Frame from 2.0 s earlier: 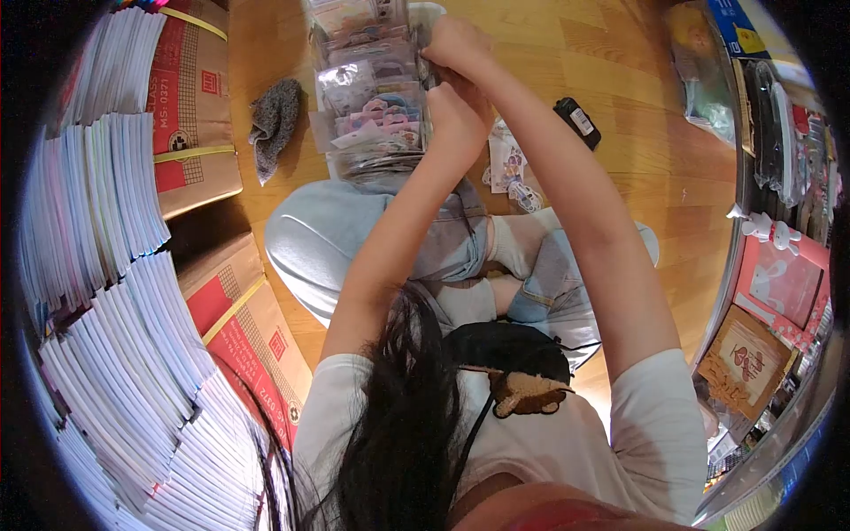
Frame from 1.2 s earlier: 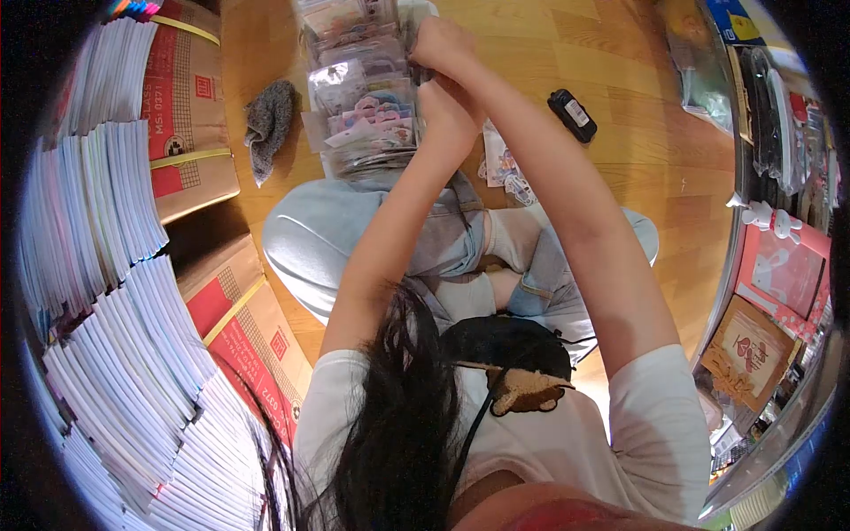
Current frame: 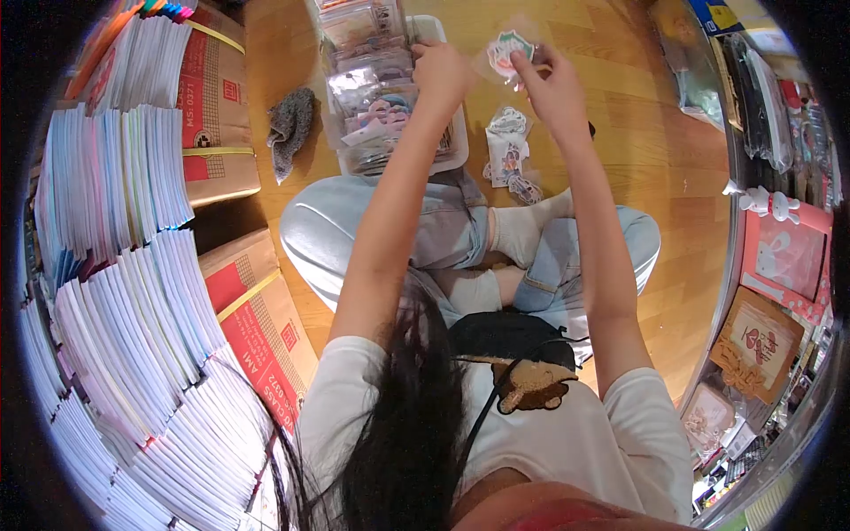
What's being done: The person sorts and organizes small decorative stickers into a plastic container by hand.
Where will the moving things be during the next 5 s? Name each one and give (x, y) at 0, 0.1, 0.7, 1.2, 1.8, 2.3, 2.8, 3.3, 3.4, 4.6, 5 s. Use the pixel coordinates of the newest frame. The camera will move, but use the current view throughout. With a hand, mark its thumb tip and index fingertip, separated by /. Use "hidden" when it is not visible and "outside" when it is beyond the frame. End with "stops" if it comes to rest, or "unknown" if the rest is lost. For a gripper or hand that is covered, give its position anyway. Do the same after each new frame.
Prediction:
clear packet of green and orange stickers: (509, 54) (504, 35) hidden hidden hidden hidden hidden hidden hidden hidden hidden
sticker pack with white backing card: (507, 158) (507, 158) (507, 158) (507, 158) (507, 158) (507, 158) (507, 158) (520, 133) (532, 124) (543, 174) (545, 206)
clear packet of pink and white stickers: hidden hidden hidden hidden hidden hidden hidden hidden hidden (582, 181) (563, 191)
left hand: (461, 53)/(425, 46) (463, 53)/(428, 48) (470, 81)/(442, 49) (472, 77)/(443, 59) (473, 70)/(469, 69) (475, 76)/(460, 69) (496, 143)/(495, 132) (518, 159)/(499, 148) (522, 144)/(506, 141) (541, 191)/(538, 174) (547, 195)/(550, 198)
right hand: (510, 55)/(520, 56) (503, 35)/(517, 32) (410, 21)/(415, 19) (403, 31)/(414, 26) (413, 27)/(418, 29) (421, 19)/(425, 19) (602, 184)/(601, 180) (587, 186)/(587, 182) (587, 186)/(587, 182) (598, 189)/(593, 176) (579, 194)/(576, 180)

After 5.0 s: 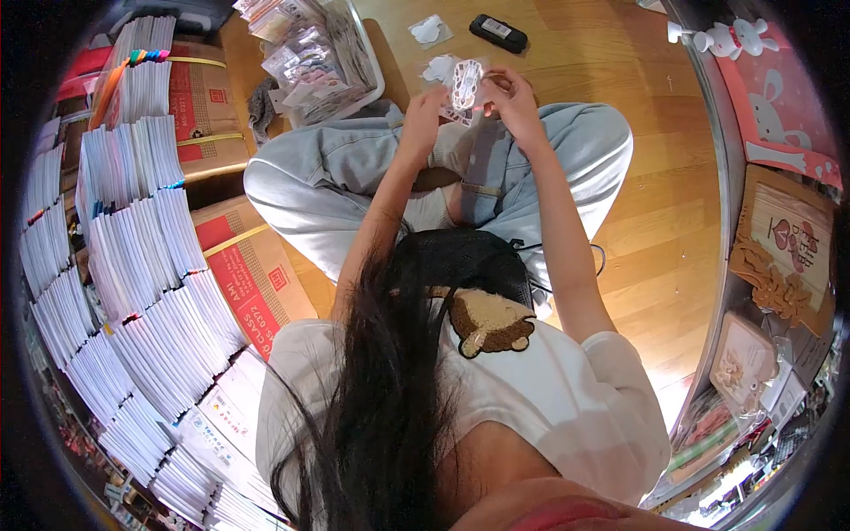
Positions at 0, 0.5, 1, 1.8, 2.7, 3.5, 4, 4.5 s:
sticker pack with white backing card: (450, 104) (441, 66) (447, 77) (443, 68) (454, 90) (418, 65) (324, 86) (322, 95)
clear packet of pink and white stickers: (466, 85) (453, 94) (449, 101) (468, 79) (454, 103) (402, 82) (320, 91) (319, 98)
left hand: (446, 92)/(457, 96) (436, 87)/(435, 83) (435, 90)/(435, 82) (450, 94)/(434, 66) (441, 99)/(434, 93) (338, 113)/(336, 95) (340, 127)/(337, 104) (342, 128)/(337, 107)
right hand: (482, 82)/(480, 72) (460, 102)/(467, 91) (457, 100)/(471, 107) (482, 82)/(491, 92) (459, 100)/(462, 109) (412, 81)/(424, 76) (330, 88)/(335, 75) (333, 98)/(329, 83)

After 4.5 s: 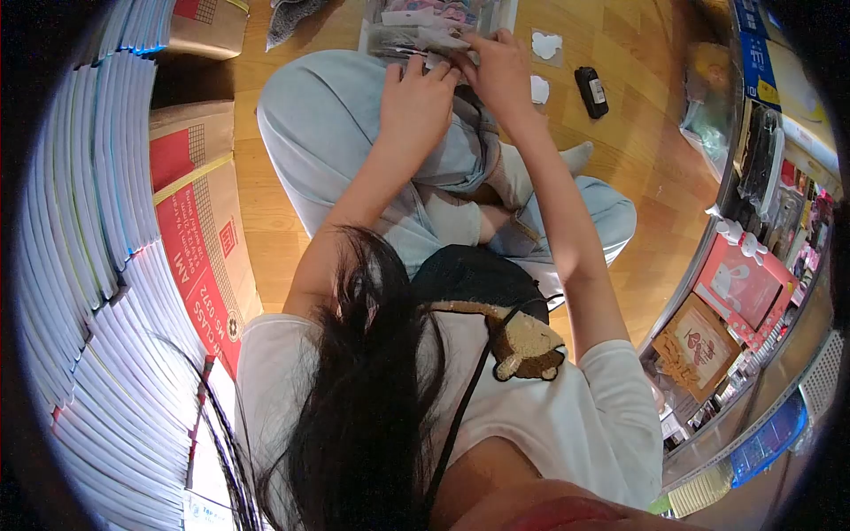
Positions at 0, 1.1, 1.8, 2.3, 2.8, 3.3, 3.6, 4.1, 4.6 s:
clear packet of dark patterned stickers: hidden hidden (536, 129) (588, 134) (623, 147) (617, 142) (604, 141) (553, 159) (530, 150)
clear packet of yellow and blue stickers: (538, 90) (538, 90) (538, 90) (540, 100) (577, 109) (582, 112) (598, 122) (552, 143) (529, 135)
left hand: (441, 97)/(453, 70) (445, 86)/(459, 58) (536, 117)/(543, 111) (530, 95)/(551, 81) (579, 93)/(589, 104) (592, 82)/(583, 97) (612, 109)/(597, 106) (552, 158)/(546, 133) (517, 147)/(508, 125)
right hand: (454, 55)/(462, 36) (462, 46)/(463, 38) (534, 140)/(556, 130) (587, 136)/(590, 135) (631, 151)/(619, 144) (625, 146)/(615, 138) (616, 143)/(601, 132) (556, 154)/(562, 138) (541, 147)/(535, 137)

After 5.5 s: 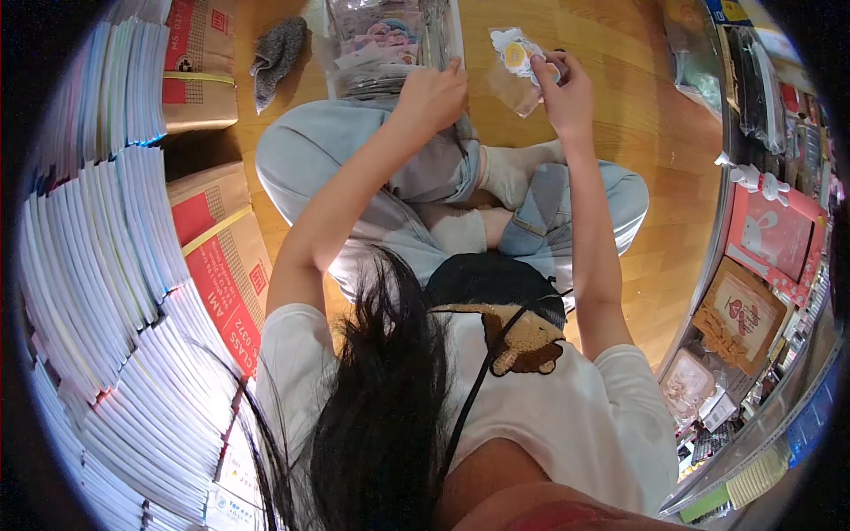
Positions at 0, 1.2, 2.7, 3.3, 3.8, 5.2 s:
clear packet of yellow and blue stickers: (518, 64) (455, 47) (455, 45) (457, 48) (454, 50) hidden
left hand: (458, 99)/(454, 73) (444, 101)/(445, 76) (449, 99)/(448, 78) (447, 100)/(448, 72) (450, 100)/(452, 77) (279, 51)/(286, 39)
right hand: (532, 57)/(540, 57) (450, 46)/(469, 52) (449, 47)/(472, 48) (450, 50)/(459, 51) (455, 53)/(465, 51) (365, 71)/(347, 56)

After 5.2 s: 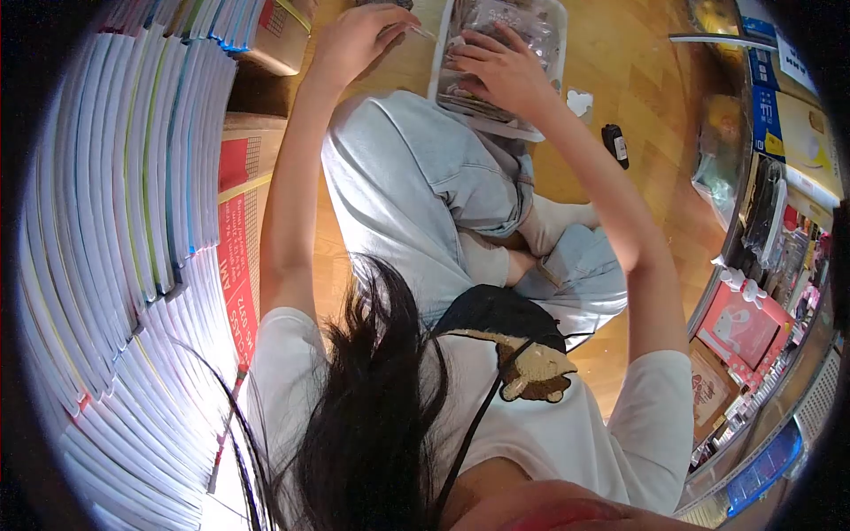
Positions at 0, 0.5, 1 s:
white plastic bin of sticker packets: (502, 64) (554, 81) (555, 84)
small clear sticker packet with white header: (420, 29) (512, 67) (519, 74)
left hand: (402, 25)/(415, 16) (488, 61)/(510, 57) (496, 47)/(498, 37)
right hand: (467, 84)/(456, 63) (535, 119)/(527, 89) (530, 79)/(534, 75)

